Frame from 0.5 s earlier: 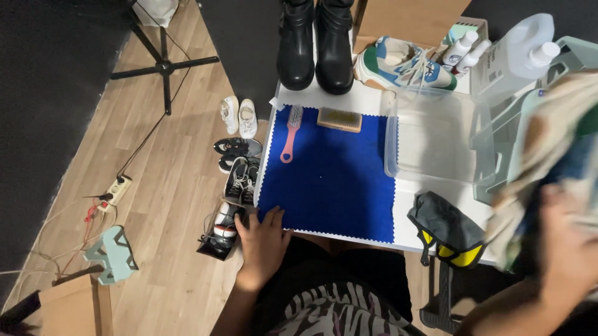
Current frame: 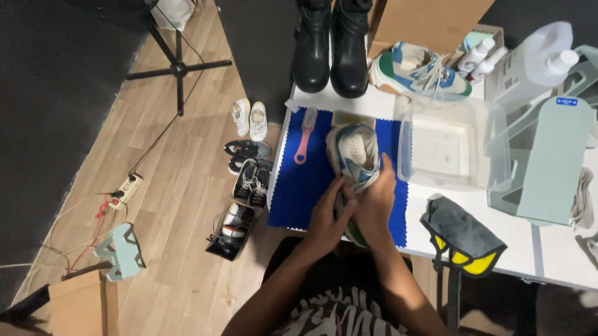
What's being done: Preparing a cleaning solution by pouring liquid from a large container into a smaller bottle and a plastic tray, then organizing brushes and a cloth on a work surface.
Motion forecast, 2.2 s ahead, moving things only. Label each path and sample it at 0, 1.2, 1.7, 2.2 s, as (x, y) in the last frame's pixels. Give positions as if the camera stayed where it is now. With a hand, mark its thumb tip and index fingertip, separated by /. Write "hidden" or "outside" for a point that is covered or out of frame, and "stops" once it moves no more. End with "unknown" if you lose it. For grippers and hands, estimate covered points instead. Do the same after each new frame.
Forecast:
white, blue and green sneaker: (419, 73) (418, 65) outside outside
left hand: (352, 198)/(343, 174) (327, 212)/(330, 205) (333, 215)/(336, 207) (335, 216)/(340, 208)
right hand: (344, 183)/(387, 154) (433, 70)/(431, 59) outside (597, 138)/outside

